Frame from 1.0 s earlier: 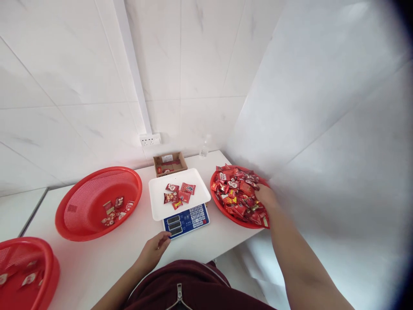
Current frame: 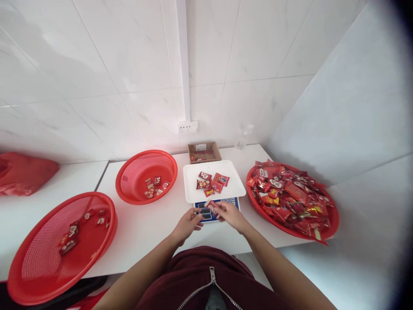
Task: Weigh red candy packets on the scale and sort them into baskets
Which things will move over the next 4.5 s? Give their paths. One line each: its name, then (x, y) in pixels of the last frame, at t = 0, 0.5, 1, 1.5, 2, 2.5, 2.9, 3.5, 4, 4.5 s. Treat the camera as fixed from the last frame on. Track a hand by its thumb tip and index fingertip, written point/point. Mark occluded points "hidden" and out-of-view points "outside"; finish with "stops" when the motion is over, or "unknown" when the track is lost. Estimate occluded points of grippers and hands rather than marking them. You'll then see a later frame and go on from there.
small red packet with white border: (210, 204) (224, 190) hidden hidden hidden hidden hidden (231, 186) stops
red candy packet with gold mark: hidden hidden hidden hidden hidden hidden hidden hidden (269, 182) (204, 189)
left hand: (203, 213)/(202, 213) (188, 221)/(188, 220) (191, 222)/(191, 221) (190, 222)/(189, 221) (194, 223)/(194, 221) (192, 227)/(191, 224) (190, 227)/(189, 225) (198, 225)/(197, 223) (194, 224)/(193, 221) (194, 224)/(193, 222)
right hand: (214, 207)/(212, 207) (227, 194)/(227, 192) (201, 188)/(205, 177) (211, 188)/(211, 178) (220, 193)/(217, 185) (205, 196)/(205, 187) (212, 190)/(210, 180) (265, 185)/(267, 181) (269, 183)/(268, 181) (214, 186)/(212, 182)

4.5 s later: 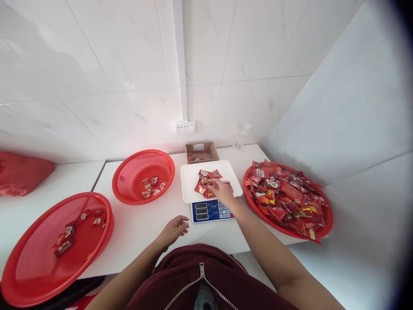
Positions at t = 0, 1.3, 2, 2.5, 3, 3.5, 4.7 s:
small red packet with white border: (228, 186) (224, 189) (178, 222) (185, 224) (175, 225) stops
plain red candy packet: (217, 186) (217, 186) (220, 185) (191, 224) (180, 228) stops
small red and yellow candy: (210, 195) (210, 195) (210, 195) (210, 195) (210, 193) (216, 190) (237, 192)
left hand: (190, 224)/(189, 222) (189, 223)/(189, 220) (182, 213)/(184, 214) (190, 216)/(190, 213) (177, 220)/(178, 213) (178, 221)/(178, 213) (176, 212)/(179, 210)
right hand: (211, 187)/(209, 182) (221, 192)/(219, 185) (222, 189)/(220, 182) (193, 226)/(192, 223) (211, 193)/(209, 189) (215, 190)/(216, 189) (240, 187)/(239, 193)

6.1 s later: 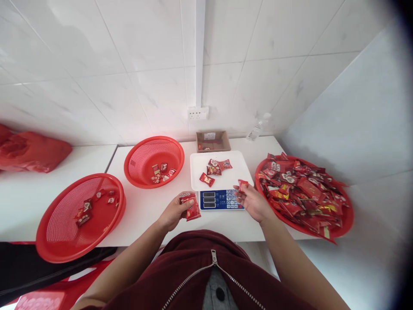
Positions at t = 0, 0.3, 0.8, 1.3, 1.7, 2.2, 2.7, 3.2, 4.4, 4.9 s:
small red packet with white border: (188, 200) (187, 200) (190, 200) (181, 202) (182, 202) (197, 210) (202, 213) (204, 221) (205, 222) (213, 219)
plain red candy packet: (192, 212) (193, 211) (198, 210) (189, 212) (190, 213) (205, 220) (211, 223) (219, 232) stops
small red and yellow candy: (243, 184) (224, 177) stops
red candy packet with gold mark: (206, 179) (206, 179) (206, 179) (212, 176) stops
left hand: (195, 200)/(195, 196) (193, 200)/(192, 198) (198, 200)/(195, 198) (190, 201)/(187, 200) (191, 202)/(188, 200) (205, 218)/(202, 206) (208, 216)/(206, 210) (208, 216)/(211, 217) (208, 218)/(201, 228) (212, 219)/(211, 230)
right hand: (239, 183)/(240, 182) (225, 182)/(230, 175) (206, 195)/(202, 187) (212, 181)/(211, 170) (211, 176)/(212, 164) (210, 207)/(204, 203) (210, 211)/(207, 211) (209, 215)/(206, 226) (209, 215)/(208, 233) (207, 216)/(198, 209)

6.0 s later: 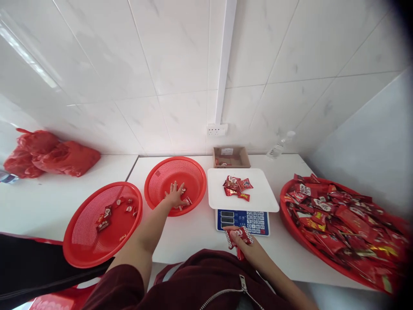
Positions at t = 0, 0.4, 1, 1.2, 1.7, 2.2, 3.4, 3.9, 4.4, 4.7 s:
small red packet with white border: (237, 235) (239, 237) (242, 234) (248, 236) (253, 239) (250, 238) (258, 240) (251, 239) (250, 239) (246, 236)
plain red candy packet: (240, 251) (242, 253) (244, 250) (250, 253) (253, 254) (251, 254) (257, 256) (251, 255) (251, 254) (247, 252)
red packet with grey print: (246, 184) (246, 184) (246, 184) (246, 184) (246, 184) (246, 184) (238, 180) hidden hidden hidden
dark red patterned candy packet: (230, 185) (230, 185) (230, 185) (232, 184) (236, 182) (186, 181) (184, 179) stops
red candy packet with gold mark: (230, 192) (230, 192) (230, 192) (232, 190) (235, 186) (187, 183) (191, 178) stops
left hand: (190, 204)/(183, 183) (190, 197)/(185, 193) (211, 187)/(210, 177) (238, 199)/(237, 179) (238, 190)/(240, 183) (183, 173)/(185, 175) (242, 192)/(244, 187) unknown
right hand: (231, 230)/(223, 229) (233, 230)/(226, 230) (237, 228)/(228, 230) (243, 229)/(234, 231) (249, 231)/(238, 232) (246, 231)/(236, 232) (254, 232)/(244, 238) (247, 232)/(237, 233) (245, 231)/(236, 233) (241, 229)/(233, 232)

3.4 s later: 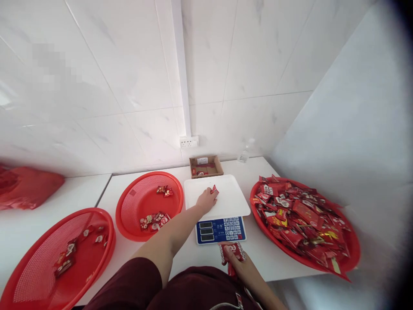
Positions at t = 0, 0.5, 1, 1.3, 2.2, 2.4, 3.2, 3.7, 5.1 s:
large red plastic basket: (57, 263) (57, 263) (57, 263) (57, 263) (64, 243) (68, 232) (58, 228) (60, 231) (60, 231)
small red packet with white border: (230, 251) (224, 251) (224, 251) (220, 249) (217, 251) (217, 250) (215, 249) (215, 250) (214, 183)
plain red candy packet: (232, 268) (225, 268) (225, 267) (221, 266) (218, 268) (217, 266) (216, 266) (215, 267) (223, 201)
right hand: (225, 243)/(220, 250) (219, 244)/(213, 246) (216, 244)/(212, 246) (213, 243)/(209, 246) (210, 244)/(207, 247) (209, 244)/(206, 246) (207, 245)/(204, 247) (206, 245)/(203, 247) (229, 196)/(231, 191)

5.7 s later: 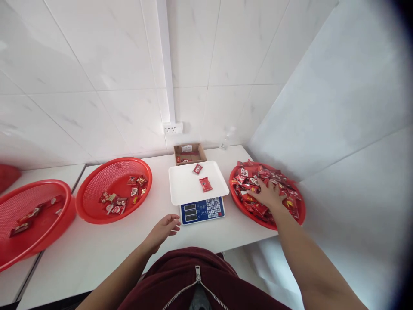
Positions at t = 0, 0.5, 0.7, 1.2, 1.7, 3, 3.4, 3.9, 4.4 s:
large flat red packet: hidden (276, 180) (273, 172) (184, 219) (183, 201) (171, 218) (171, 218) (172, 220) (167, 224)
red candy packet with pale lettering: hidden hidden (265, 178) (184, 225) (193, 201) (185, 179) stops
pair of small red candies: hidden hidden hidden hidden hidden hidden (257, 185) (220, 185) (195, 190)
left hand: (180, 219)/(180, 220) (181, 221)/(181, 220) (181, 222)/(181, 221) (184, 210)/(185, 209) (183, 197)/(182, 196) (168, 213)/(171, 211) (169, 213)/(172, 211) (169, 215)/(173, 212) (164, 218)/(167, 216)
right hand: (249, 188)/(258, 180) (274, 183)/(269, 176) (267, 173)/(270, 166) (185, 212)/(185, 204) (195, 193)/(194, 193) (278, 189)/(275, 183) (253, 184)/(260, 186) (219, 181)/(222, 185) (211, 180)/(210, 176)

